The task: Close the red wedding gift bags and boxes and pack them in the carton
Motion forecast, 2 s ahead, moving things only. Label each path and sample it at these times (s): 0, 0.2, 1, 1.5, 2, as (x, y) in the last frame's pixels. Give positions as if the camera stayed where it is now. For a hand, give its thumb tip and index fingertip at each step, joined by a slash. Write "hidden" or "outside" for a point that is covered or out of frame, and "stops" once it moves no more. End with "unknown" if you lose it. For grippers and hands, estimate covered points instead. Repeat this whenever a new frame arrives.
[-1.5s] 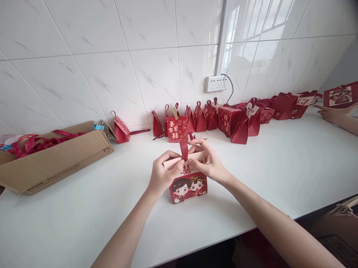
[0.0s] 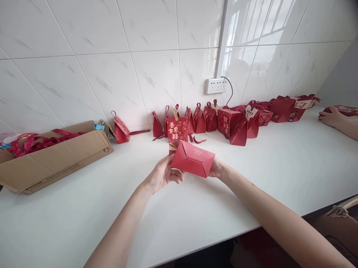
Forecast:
red gift box with cartoon couple: (192, 160) (193, 160) (186, 166) (195, 163) (200, 157)
left hand: (177, 153)/(185, 161) (180, 157)/(186, 153) (176, 158)/(185, 165) (181, 164)/(186, 153) (190, 169)/(187, 152)

